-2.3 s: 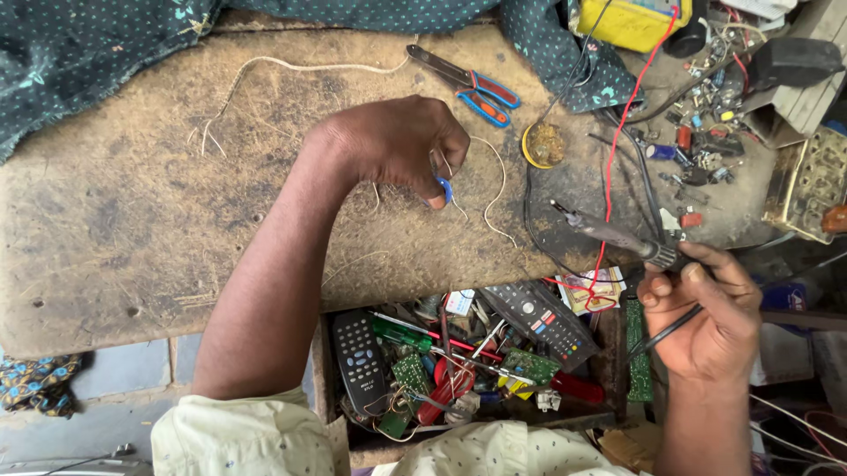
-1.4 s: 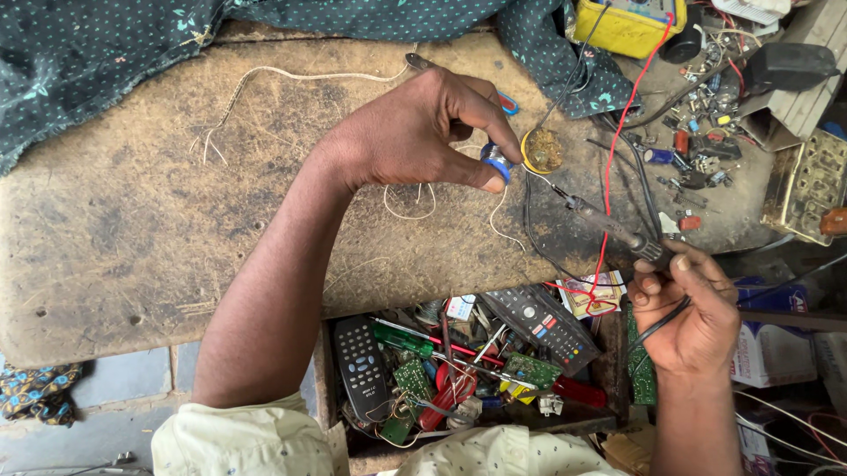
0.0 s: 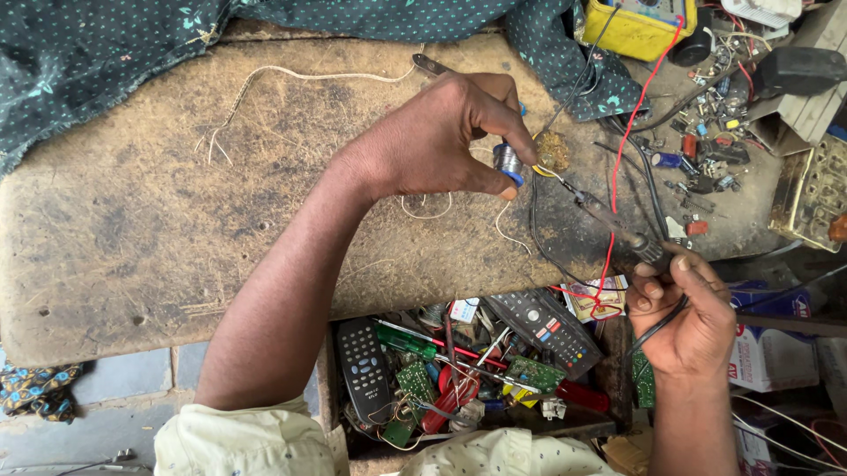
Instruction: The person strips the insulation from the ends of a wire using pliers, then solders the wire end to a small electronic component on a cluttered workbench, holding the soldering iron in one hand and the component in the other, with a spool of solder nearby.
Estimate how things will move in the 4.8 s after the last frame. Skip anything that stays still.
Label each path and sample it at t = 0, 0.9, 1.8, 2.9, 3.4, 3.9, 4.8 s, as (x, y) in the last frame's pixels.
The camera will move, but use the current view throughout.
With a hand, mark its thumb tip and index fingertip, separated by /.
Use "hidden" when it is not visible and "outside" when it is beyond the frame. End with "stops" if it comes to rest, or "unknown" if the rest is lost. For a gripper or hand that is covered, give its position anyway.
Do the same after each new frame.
soldering iron: (631, 238) (639, 231) (640, 233) (719, 227) (671, 216) (649, 204) (645, 202)
blue solder spool: (510, 163) (529, 165) (540, 166) (519, 132) (511, 116) (515, 124) (495, 124)
left hand: (516, 198)/(533, 162) (530, 184)/(556, 151) (536, 180)/(562, 148) (533, 147)/(549, 119) (528, 127)/(528, 108) (529, 137)/(534, 122) (515, 133)/(514, 130)
right hand: (685, 267)/(672, 255) (686, 264)/(679, 260) (687, 264)/(676, 259) (771, 280)/(770, 272) (729, 244)/(740, 241) (696, 221)/(707, 212) (698, 217)/(703, 212)

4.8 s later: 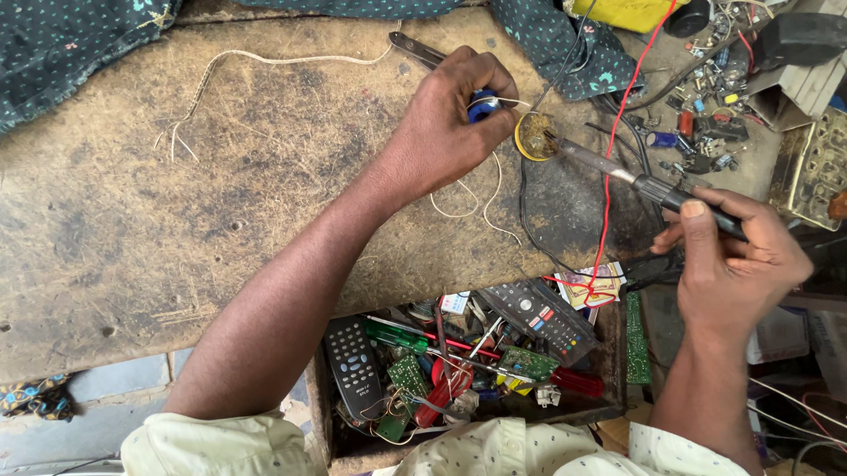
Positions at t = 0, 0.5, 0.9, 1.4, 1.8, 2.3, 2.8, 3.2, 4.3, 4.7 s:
soldering iron: (641, 184) (638, 184) (656, 181) (784, 216) (787, 161) (687, 129) (681, 128) (673, 133) (666, 223) (663, 225)
blue solder spool: (483, 106) (480, 109) (482, 108) (495, 119) (516, 149) (522, 170) (517, 176) (517, 176) (507, 143) (507, 145)
short white wire: (498, 185) (498, 185) (498, 183) (491, 196) (479, 217) (477, 235) (480, 238) (476, 235) (486, 211) (486, 212)
left hand: (505, 115)/(503, 111) (499, 113)/(497, 114) (498, 113)/(500, 111) (510, 133)/(518, 123) (540, 181)/(545, 153) (541, 208)/(554, 177) (536, 201)/(546, 182) (531, 201)/(543, 185) (544, 162)/(550, 157) (544, 165)/(550, 160)
right hand: (695, 199)/(700, 193) (689, 205)/(694, 197) (714, 205)/(712, 204) (826, 250)/(803, 246) (700, 242)/(718, 240) (581, 198)/(633, 188) (576, 192)/(621, 185) (571, 198)/(618, 184) (697, 253)/(702, 241) (694, 254)/(701, 238)

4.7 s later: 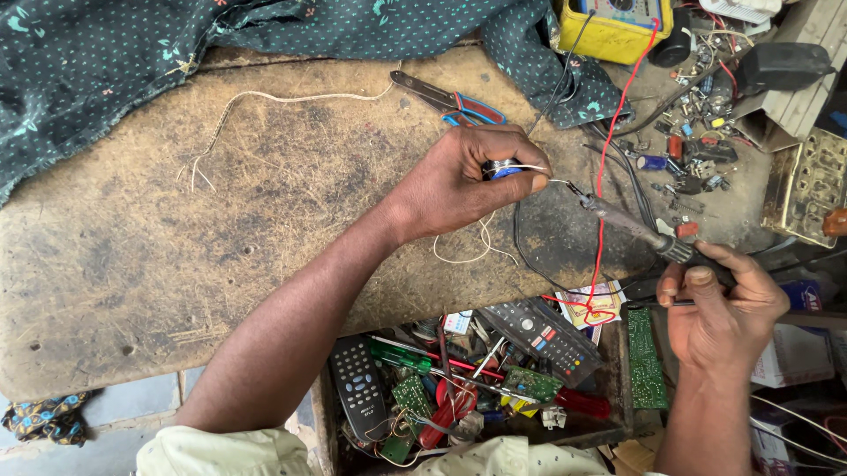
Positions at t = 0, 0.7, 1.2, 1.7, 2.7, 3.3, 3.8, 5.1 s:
right hand: (695, 272)/(701, 256) (697, 270)/(694, 258) (697, 268)/(691, 251) (696, 268)/(690, 253) (681, 269)/(693, 252) (678, 269)/(690, 254) (679, 271)/(686, 255) (681, 272)/(681, 257)

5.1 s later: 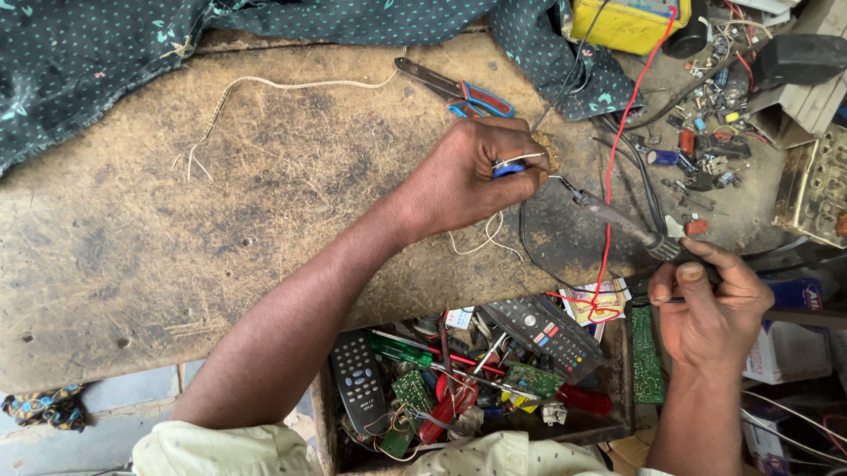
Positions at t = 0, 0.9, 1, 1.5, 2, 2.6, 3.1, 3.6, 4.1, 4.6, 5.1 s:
soldering iron: (654, 242) (651, 241) (652, 241) (651, 242) (654, 246) (680, 248) (698, 246) (745, 246) (799, 238) (784, 187) (766, 175)
blue solder spool: (508, 169) (507, 169) (507, 170) (507, 173) (506, 172) (487, 158) (466, 149) (454, 155) stops
short white wire: (495, 223) (494, 224) (495, 225) (494, 226) (492, 228) (469, 220) (458, 199) (441, 175) (413, 189) (452, 192) (476, 184)
left hand: (537, 184)/(541, 179) (537, 184)/(540, 179) (536, 184)/(540, 179) (532, 187)/(536, 183) (528, 187)/(533, 186) (503, 171)/(502, 165) (495, 157)/(492, 147) (507, 104)/(459, 25) (388, 76)/(404, 70) (438, 124)/(458, 93) (486, 126)/(489, 123)
right hand: (686, 270)/(686, 255) (688, 267)/(686, 251) (688, 266)/(687, 250) (688, 267)/(683, 252) (697, 270)/(687, 255) (731, 281)/(707, 263) (740, 279)/(713, 271) (786, 284)/(753, 285) (831, 281)/(833, 272) (779, 224)/(807, 213) (724, 208)/(756, 186)

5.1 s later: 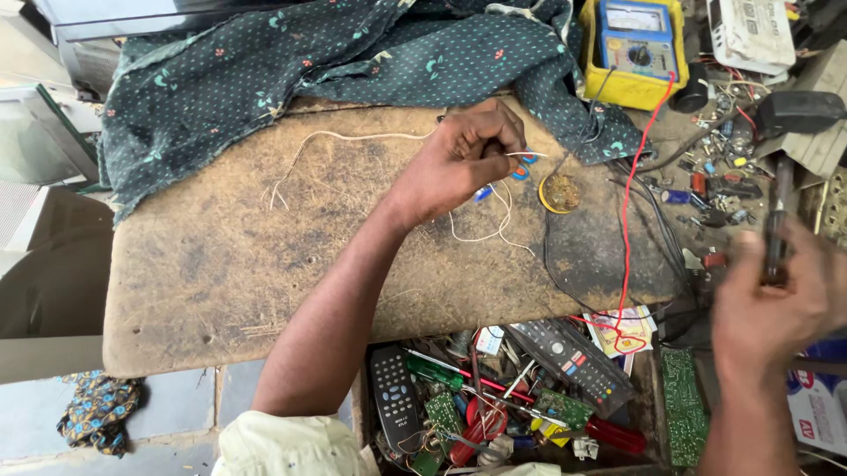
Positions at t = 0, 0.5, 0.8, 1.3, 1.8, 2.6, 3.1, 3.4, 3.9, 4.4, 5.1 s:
soldering iron: (779, 212) (777, 212) (777, 212) (777, 212) (777, 212) (777, 212) (777, 212) (777, 220) (809, 235) (785, 289) (695, 262)
short white wire: (503, 218) (499, 226) (492, 229) (493, 237) (501, 241) (496, 235) (488, 230) (491, 230) (501, 230) (507, 240) (508, 251)
left hand: (511, 168)/(514, 165) (534, 180)/(531, 183) (532, 173)/(533, 169) (533, 184)/(535, 178) (534, 191)/(532, 177) (532, 168)/(532, 165) (510, 158)/(515, 154) (507, 153)/(508, 156) (537, 167)/(539, 168) (564, 196)/(567, 191) (572, 215)/(578, 208)
right hand: (745, 244)/(774, 223) (571, 196)/(586, 167) (559, 207)/(594, 162) (555, 212)/(597, 160) (549, 216)/(587, 166) (545, 212)/(590, 163) (715, 245)/(766, 229) (758, 285)/(790, 279) (815, 276)/(837, 264) (843, 323)/(843, 317) (757, 277)/(736, 276)

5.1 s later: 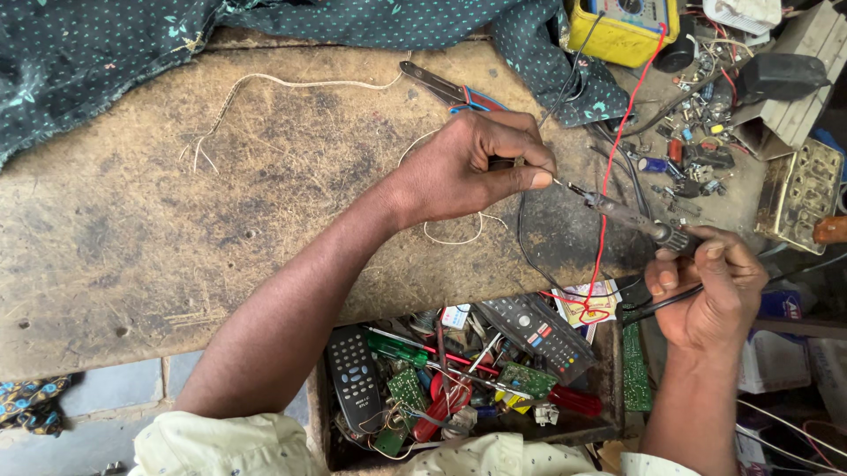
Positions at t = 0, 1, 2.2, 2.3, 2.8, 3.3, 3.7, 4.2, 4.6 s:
short white wire: (479, 222) (484, 223) (492, 217) stops
left hand: (548, 185)/(554, 178) (550, 184)/(554, 177) (546, 183)/(543, 174) stops
right hand: (715, 247)/(695, 245) (705, 241)/(687, 243) (711, 257)/(713, 256) (712, 258)/(717, 255) (706, 267)/(724, 268) (703, 270)/(722, 270) (703, 268)/(722, 269) (709, 266)/(719, 263) (714, 265)/(724, 265)

